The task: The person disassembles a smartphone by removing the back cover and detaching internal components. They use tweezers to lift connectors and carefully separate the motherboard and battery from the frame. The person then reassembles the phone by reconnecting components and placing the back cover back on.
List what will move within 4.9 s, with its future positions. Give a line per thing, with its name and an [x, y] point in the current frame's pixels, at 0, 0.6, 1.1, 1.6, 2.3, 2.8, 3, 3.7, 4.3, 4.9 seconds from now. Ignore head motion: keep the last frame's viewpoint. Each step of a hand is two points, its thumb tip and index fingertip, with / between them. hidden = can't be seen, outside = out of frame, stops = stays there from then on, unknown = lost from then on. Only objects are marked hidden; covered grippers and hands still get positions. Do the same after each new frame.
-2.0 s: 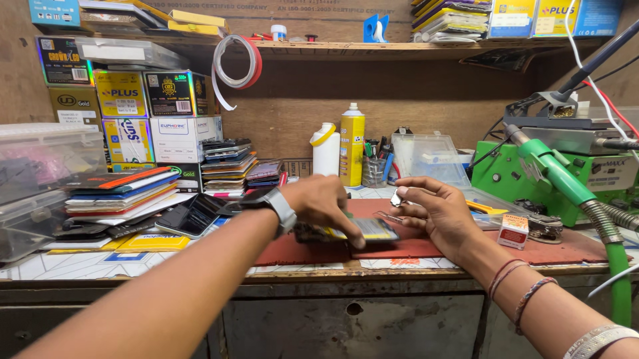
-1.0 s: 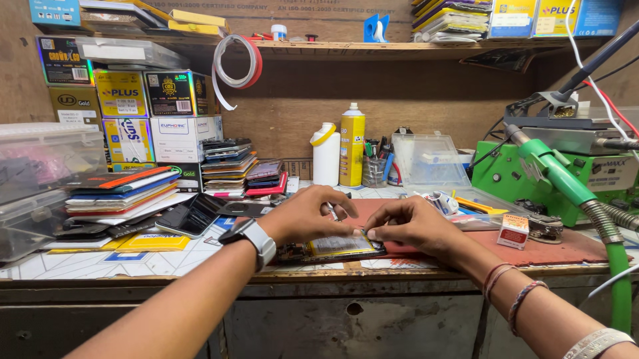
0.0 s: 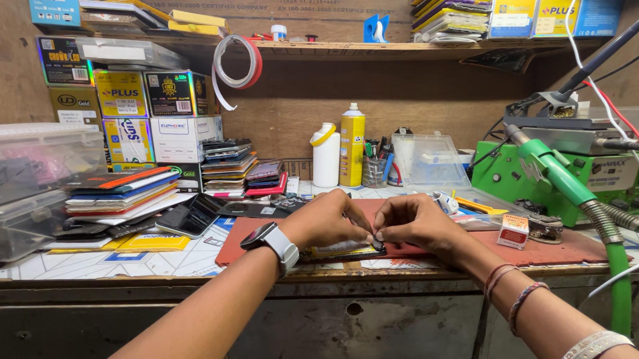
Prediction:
opened smartphone with yellow-edged battery: [332, 250] [335, 247] [335, 246] [336, 246] [336, 247] [333, 256] [334, 257] hidden hidden [289, 240]
left hand: [366, 241]/[364, 231] [370, 242]/[365, 230] [372, 242]/[365, 232] [370, 240]/[366, 232] [367, 234]/[371, 228] [368, 253]/[371, 242] [369, 257]/[371, 244] [370, 260]/[372, 246] [370, 258]/[377, 251] [373, 258]/[377, 257]
right hand: [381, 235]/[380, 231] [384, 238]/[383, 234] [382, 239]/[383, 232] [383, 239]/[382, 231] [383, 242]/[384, 232] [385, 237]/[389, 228] [385, 241]/[388, 229] [386, 240]/[386, 232] [386, 242]/[395, 228] [387, 241]/[395, 230]

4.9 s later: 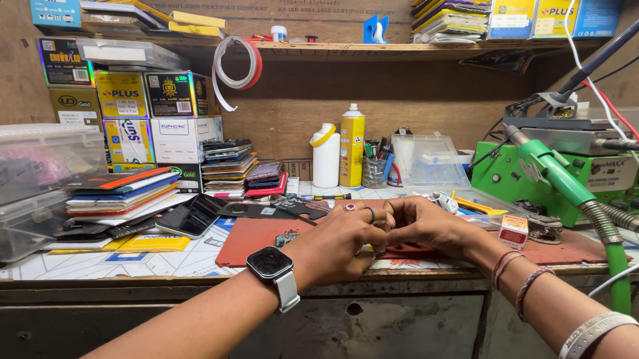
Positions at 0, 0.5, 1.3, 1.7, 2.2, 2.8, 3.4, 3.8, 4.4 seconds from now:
opened smartphone with yellow-edged battery: [288, 240] [333, 248] [333, 221] [359, 215] [359, 193] [365, 182] stops
small black speaker module: hidden [377, 246] hidden hidden hidden [349, 219] stops
left hand: [371, 258]/[376, 257] [351, 246]/[348, 216] [332, 242]/[341, 201] [330, 235]/[376, 202] [341, 208]/[366, 156] [335, 209]/[339, 187] [342, 217]/[341, 207] stops
right hand: [386, 241]/[394, 230] [385, 229]/[397, 219] [383, 207]/[371, 202] [384, 221]/[356, 208] [364, 215]/[353, 195] [364, 218]/[354, 182] [363, 217]/[355, 188] [361, 221]/[354, 192] [360, 221]/[351, 195]

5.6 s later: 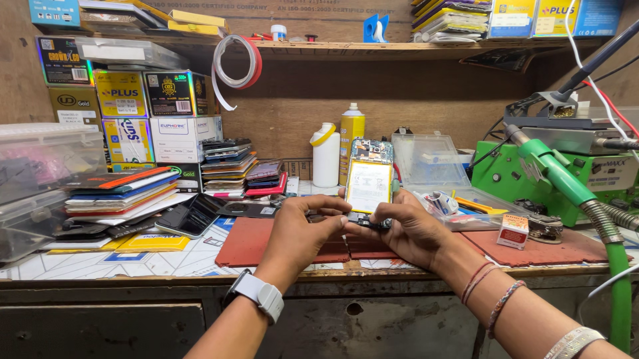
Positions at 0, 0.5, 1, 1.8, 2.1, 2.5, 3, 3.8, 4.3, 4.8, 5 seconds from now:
opened smartphone with yellow-edged battery: [369, 184] [365, 185] [366, 185] [366, 185] [367, 185] [369, 186] [367, 185] [342, 199] [339, 207] [336, 202] [333, 200]
small black speaker module: [354, 217] [352, 223] [353, 221] [350, 220] [349, 218] [350, 210] [342, 205] [346, 194] [347, 206] [358, 199] [358, 199]
left hand: [344, 219]/[347, 209] [343, 227]/[343, 219] [342, 224]/[349, 216] [341, 223]/[342, 205] [340, 219]/[342, 200] [342, 216]/[346, 207] [332, 203]/[338, 208] [337, 193]/[344, 196] [342, 202]/[343, 206] [330, 201]/[330, 182] [328, 200]/[326, 178]
right hand: [371, 214]/[353, 197] [369, 218]/[356, 191] [369, 217]/[356, 191] [370, 220]/[357, 188] [368, 219]/[353, 189] [363, 206]/[351, 192] [366, 202]/[352, 190] [358, 209]/[358, 178] [356, 199]/[352, 201] [366, 192]/[361, 196] [365, 191]/[355, 194]

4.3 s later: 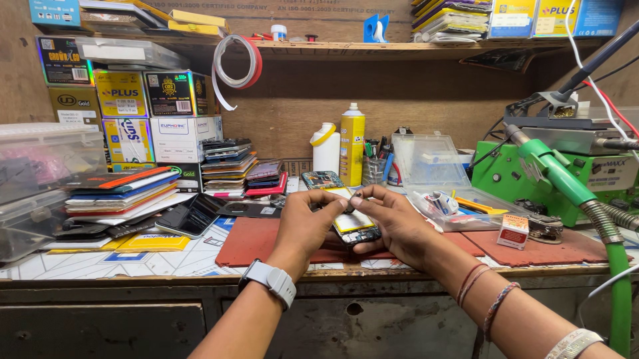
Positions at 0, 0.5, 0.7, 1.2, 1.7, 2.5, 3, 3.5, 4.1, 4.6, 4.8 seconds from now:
opened smartphone with yellow-edged battery: [340, 207] [337, 203] [334, 200] [333, 199] [327, 191] [321, 190] stops
small black speaker module: [348, 206] [359, 200] [359, 199] [367, 192] [360, 196] [342, 226] stops
left hand: [343, 202]/[344, 206] [331, 201]/[331, 182] [329, 200]/[327, 178] [326, 199]/[323, 177] [323, 205]/[300, 161] [319, 204]/[324, 174] [320, 204]/[328, 177] stops
right hand: [357, 199]/[353, 201] [368, 192]/[362, 196] [366, 191]/[356, 194] [380, 185]/[365, 191] [373, 188]/[366, 191] [353, 217]/[354, 223] [353, 214]/[352, 220] [350, 217]/[351, 218] [355, 207]/[347, 214] stops

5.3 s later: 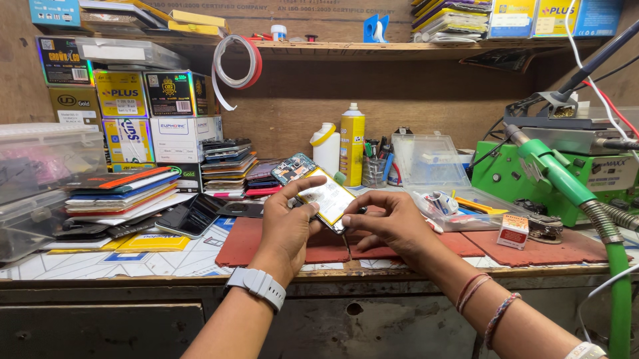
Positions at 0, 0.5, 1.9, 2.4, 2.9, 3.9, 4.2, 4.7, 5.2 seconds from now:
opened smartphone with yellow-edged battery: [319, 194] [324, 194] [333, 191] [335, 194] stops
left hand: [319, 205]/[325, 179] [320, 206]/[318, 171] [335, 220]/[322, 177] [338, 228]/[329, 182] stops
right hand: [348, 220]/[347, 216] [347, 224]/[346, 205] [360, 213]/[357, 202] [360, 217]/[357, 202] [357, 221]/[357, 198] [362, 219]/[358, 199] [362, 216]/[358, 198] [357, 228]/[358, 199] [356, 231]/[361, 196]

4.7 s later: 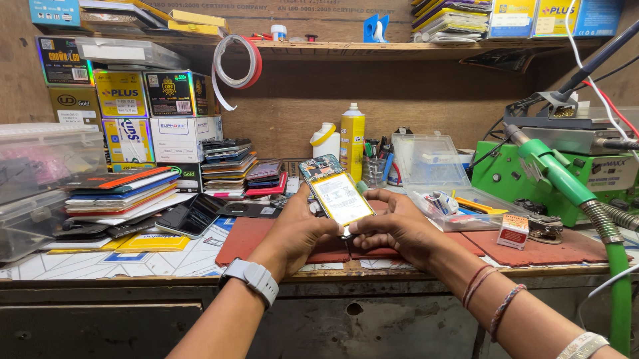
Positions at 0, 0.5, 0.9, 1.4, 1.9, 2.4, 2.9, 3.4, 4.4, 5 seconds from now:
opened smartphone with yellow-edged battery: [337, 194] [337, 194] [339, 192] [370, 183] [364, 187] [374, 185] [374, 186] [353, 206] [347, 219] [342, 232]
black plastic phone mid-frame: hidden hidden hidden [318, 214] [318, 214] [321, 213] [317, 211] [284, 170] [281, 164] [303, 167]
left hand: [338, 231]/[332, 181] [339, 229]/[328, 178] [336, 214]/[334, 186] [282, 183]/[291, 180] [267, 170]/[282, 162] [319, 224]/[323, 215] [317, 206]/[317, 202] [260, 161]/[263, 159] [231, 159]/[236, 160] [254, 161]/[260, 161]
right hand: [357, 228]/[358, 198] [356, 231]/[361, 196] [366, 205]/[364, 187] [390, 187]/[384, 184] [381, 192]/[373, 189] [387, 190]/[383, 192] [388, 192]/[383, 193] [373, 203]/[370, 206] [360, 214]/[355, 208] [364, 221]/[370, 227]

